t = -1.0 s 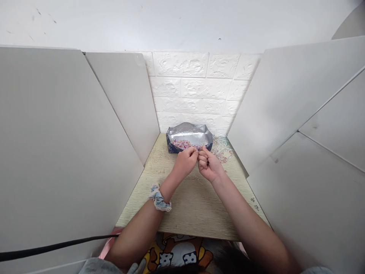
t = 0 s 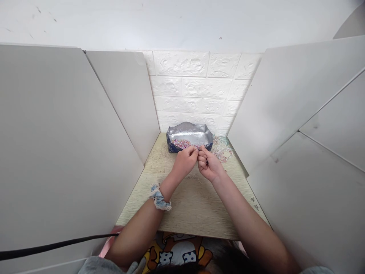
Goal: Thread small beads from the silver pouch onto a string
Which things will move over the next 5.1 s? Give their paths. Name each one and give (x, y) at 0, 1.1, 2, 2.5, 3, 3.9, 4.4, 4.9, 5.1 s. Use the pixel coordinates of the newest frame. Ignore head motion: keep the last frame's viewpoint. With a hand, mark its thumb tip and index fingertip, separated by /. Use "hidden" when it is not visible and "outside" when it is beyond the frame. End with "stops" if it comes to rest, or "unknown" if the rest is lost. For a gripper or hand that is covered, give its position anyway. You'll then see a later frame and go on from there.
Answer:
right hand: (201, 146)/(205, 153) (201, 145)/(202, 151) (199, 148)/(196, 150) (202, 153)/(197, 155) (202, 146)/(201, 150) (202, 146)/(202, 149) (201, 146)/(201, 149) (200, 147)/(199, 149) (199, 147)/(196, 149)

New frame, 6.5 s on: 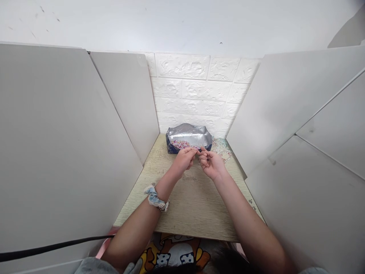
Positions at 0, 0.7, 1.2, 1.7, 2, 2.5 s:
left hand: (197, 149)/(199, 155) (196, 149)/(198, 153) (198, 152)/(199, 159) (198, 153)/(198, 161) (198, 152)/(198, 161) (199, 150)/(194, 161)
right hand: (203, 153)/(204, 149) (204, 147)/(205, 150) (203, 145)/(199, 149) (202, 145)/(196, 150) (202, 145)/(196, 150) (199, 146)/(200, 157)

